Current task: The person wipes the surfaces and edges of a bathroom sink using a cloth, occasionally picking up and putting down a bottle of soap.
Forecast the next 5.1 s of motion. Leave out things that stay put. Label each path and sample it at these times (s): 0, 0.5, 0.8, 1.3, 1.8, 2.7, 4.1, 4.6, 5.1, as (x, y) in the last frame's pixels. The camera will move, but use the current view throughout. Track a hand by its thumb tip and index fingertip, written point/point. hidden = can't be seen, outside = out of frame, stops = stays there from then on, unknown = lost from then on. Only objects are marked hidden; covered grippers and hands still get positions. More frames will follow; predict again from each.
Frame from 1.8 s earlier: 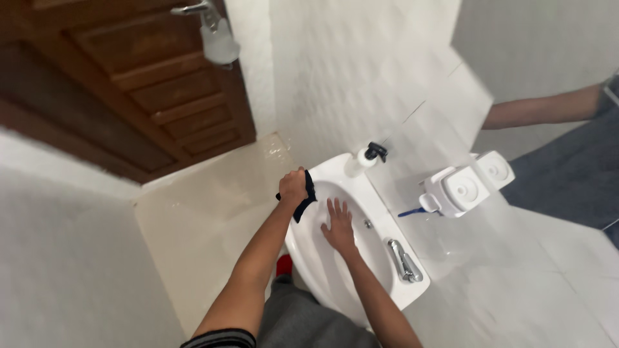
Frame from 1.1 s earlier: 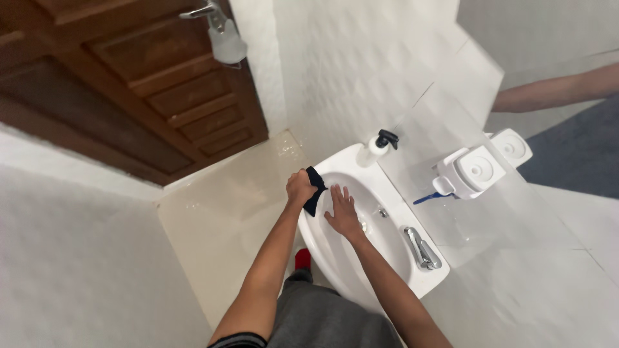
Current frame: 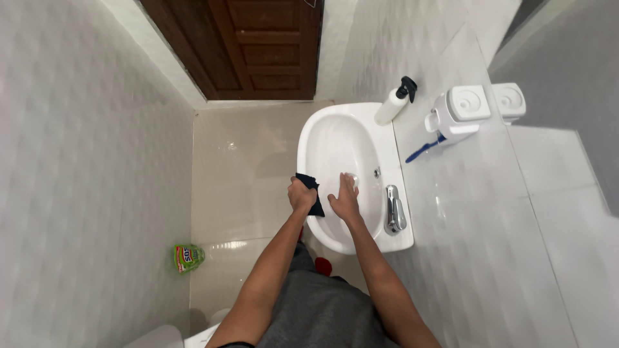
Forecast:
dark navy cleaning cloth: (311, 193) (319, 142) (328, 132) (319, 135) (318, 174) (312, 152) (303, 172) (310, 202) (311, 146)
left hand: (313, 190)/(302, 185) (322, 142)/(315, 134) (327, 136)/(330, 121) (322, 136)/(315, 128) (321, 176)/(310, 170) (315, 148)/(307, 144) (304, 171)/(292, 163) (311, 197)/(297, 190) (313, 145)/(305, 135)
right hand: (331, 196)/(343, 174) (331, 172)/(349, 151) (330, 163)/(347, 145) (331, 168)/(346, 148) (346, 178)/(344, 158) (340, 168)/(341, 149) (332, 197)/(334, 180) (327, 201)/(329, 185) (329, 172)/(336, 161)

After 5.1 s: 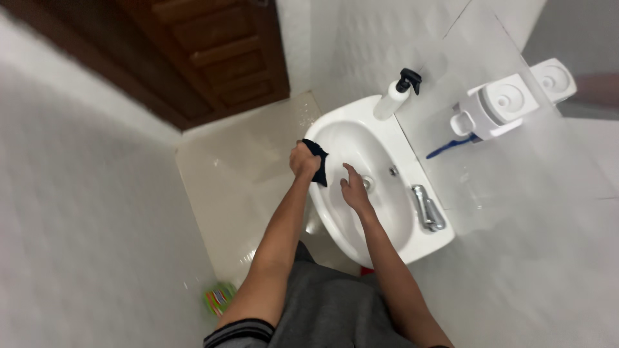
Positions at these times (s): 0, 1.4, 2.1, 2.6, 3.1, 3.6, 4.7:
dark navy cleaning cloth: (316, 160) (328, 129) (315, 146) (341, 210) (321, 175) (319, 169) (324, 183)
left hand: (318, 160)/(305, 151) (328, 129)/(338, 102) (315, 148)/(311, 119) (358, 229)/(355, 194) (339, 188)/(329, 163) (326, 190)/(331, 157) (321, 212)/(339, 195)
right hand: (343, 181)/(345, 165) (324, 171)/(341, 160) (332, 170)/(342, 156) (350, 203)/(355, 184) (349, 202)/(356, 185) (338, 191)/(359, 172) (321, 211)/(344, 202)

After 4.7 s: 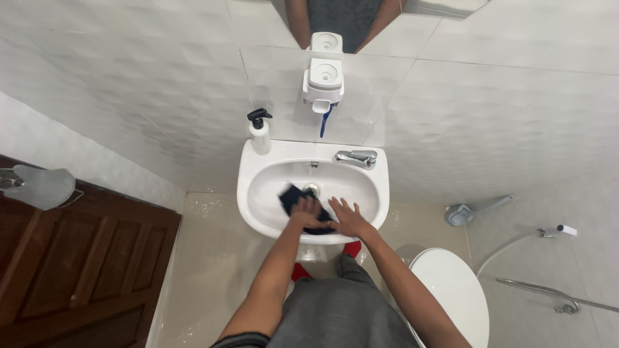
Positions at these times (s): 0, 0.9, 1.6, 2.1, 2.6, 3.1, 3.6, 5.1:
dark navy cleaning cloth: (305, 209) (294, 210) (289, 202) (288, 205) (279, 205) (275, 209) (303, 214) (280, 202)
left hand: (329, 224)/(320, 201) (290, 228)/(306, 219) (293, 202)/(297, 203) (302, 208)/(295, 189) (295, 209)/(286, 191) (289, 214)/(278, 196) (318, 219)/(305, 202) (297, 211)/(290, 191)
right hand: (329, 225)/(330, 201) (338, 224)/(339, 202) (329, 218)/(331, 198) (331, 214)/(332, 199) (336, 212)/(338, 195) (339, 213)/(341, 197) (338, 215)/(339, 200) (327, 224)/(328, 206)

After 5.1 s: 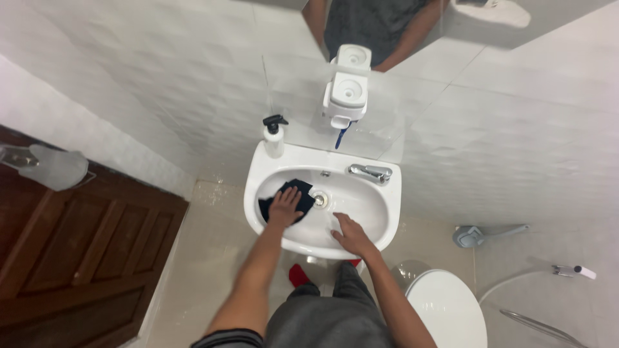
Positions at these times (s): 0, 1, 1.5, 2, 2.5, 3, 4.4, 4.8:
dark navy cleaning cloth: (288, 202) (290, 214) (317, 224) (312, 216) (287, 206) (287, 210) (300, 216) (286, 206)
left hand: (304, 213)/(300, 192) (304, 227)/(303, 206) (332, 236)/(331, 218) (330, 228)/(326, 208) (305, 217)/(302, 196) (303, 223)/(303, 203) (317, 232)/(310, 209) (302, 219)/(299, 197)
right hand: (333, 232)/(335, 213) (340, 236)/(342, 218) (335, 230)/(337, 212) (332, 230)/(334, 214) (332, 230)/(335, 215) (336, 224)/(337, 210) (324, 226)/(325, 205) (323, 229)/(325, 209)

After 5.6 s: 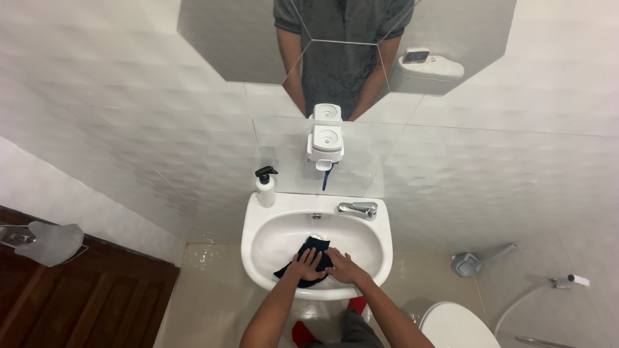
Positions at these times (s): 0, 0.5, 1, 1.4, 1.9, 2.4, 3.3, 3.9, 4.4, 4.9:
dark navy cleaning cloth: (308, 262) (303, 266) (282, 259) (307, 262) (297, 258) (284, 256) (295, 258) (283, 256) (292, 258) (309, 268)
left hand: (326, 275)/(320, 254) (319, 280)/(313, 257) (299, 271)/(294, 250) (325, 272)/(318, 249) (312, 266)/(304, 244) (302, 265)/(293, 244) (312, 270)/(304, 249) (299, 269)/(292, 248) (309, 270)/(299, 248) (326, 283)/(318, 259)

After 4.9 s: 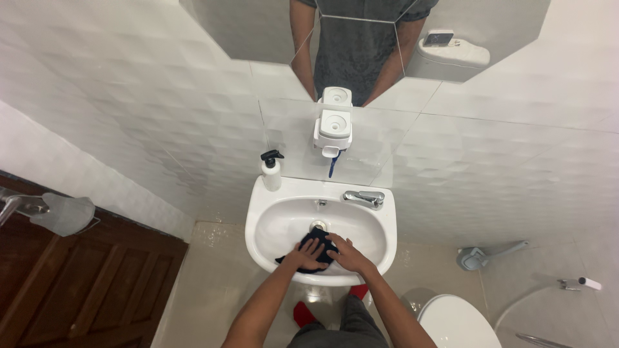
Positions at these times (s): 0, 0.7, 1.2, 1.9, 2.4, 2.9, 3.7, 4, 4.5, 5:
dark navy cleaning cloth: (311, 251) (309, 247) (304, 245) (291, 243) (315, 255) (318, 243) (299, 239) (369, 240) (308, 245) (322, 249)
left hand: (327, 267)/(321, 243) (323, 261)/(318, 238) (322, 255)/(312, 231) (309, 248)/(300, 228) (304, 259)/(311, 251) (285, 232)/(278, 209) (283, 224)/(267, 199) (282, 222)/(267, 199) (286, 230)/(273, 201) (291, 233)/(281, 211)
right hand: (329, 253)/(328, 238) (332, 253)/(331, 238) (340, 252)/(341, 237) (346, 249)/(345, 233) (309, 247)/(313, 242) (294, 251)/(300, 238) (284, 248)/(284, 236) (348, 251)/(348, 239) (295, 256)/(292, 247) (306, 256)/(305, 246)

